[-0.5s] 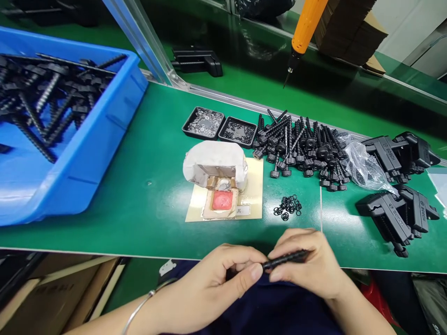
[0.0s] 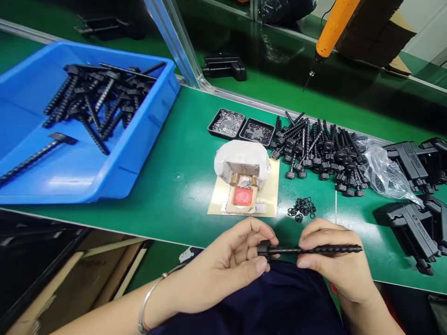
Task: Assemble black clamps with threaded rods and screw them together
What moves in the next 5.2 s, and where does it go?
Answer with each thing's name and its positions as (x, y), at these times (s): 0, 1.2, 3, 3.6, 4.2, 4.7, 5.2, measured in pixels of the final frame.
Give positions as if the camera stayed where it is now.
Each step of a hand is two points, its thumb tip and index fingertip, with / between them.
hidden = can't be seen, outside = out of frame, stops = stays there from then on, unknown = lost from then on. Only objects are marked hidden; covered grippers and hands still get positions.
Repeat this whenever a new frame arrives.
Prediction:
black threaded rod with knob: (307, 249) (278, 295) hidden hidden hidden hidden hidden
black threaded rod with knob: (35, 160) (35, 160) hidden (267, 267) (276, 260) (279, 263) (284, 268)
small black rubber O-ring: hidden hidden hidden (311, 217) (313, 245) (315, 249) hidden
left hand: (275, 261)/(273, 248) (270, 262)/(287, 253) unknown
right hand: (285, 267)/(290, 254) (265, 298)/(277, 252) (347, 169)/(342, 173) (313, 218)/(313, 222) (317, 241)/(312, 242) (307, 254)/(316, 248) (306, 277)/(309, 263)

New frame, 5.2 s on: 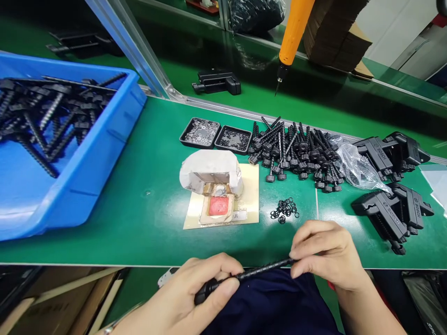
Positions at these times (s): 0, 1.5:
black threaded rod with knob: (248, 274) (274, 288)
left hand: (231, 278)/(237, 282) (249, 266)/(258, 247)
right hand: (282, 279)/(283, 264) (274, 259)/(254, 261)

